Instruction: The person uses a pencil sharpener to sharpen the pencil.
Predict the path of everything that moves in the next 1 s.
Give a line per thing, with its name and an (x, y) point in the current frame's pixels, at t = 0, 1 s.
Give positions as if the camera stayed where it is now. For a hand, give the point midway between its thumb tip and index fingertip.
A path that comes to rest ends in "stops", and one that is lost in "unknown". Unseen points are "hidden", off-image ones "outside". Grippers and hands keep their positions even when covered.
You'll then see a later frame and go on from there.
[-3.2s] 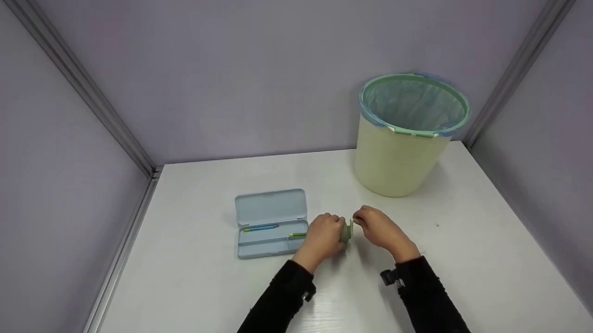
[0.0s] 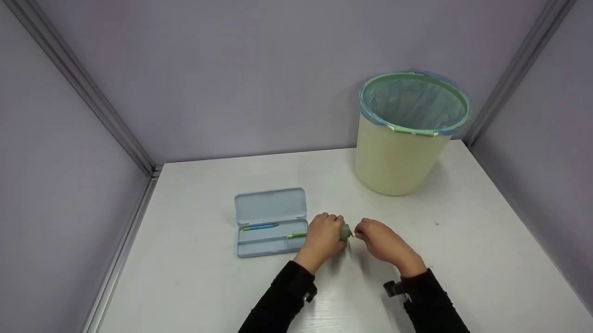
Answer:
right hand: (356, 234) (351, 218)

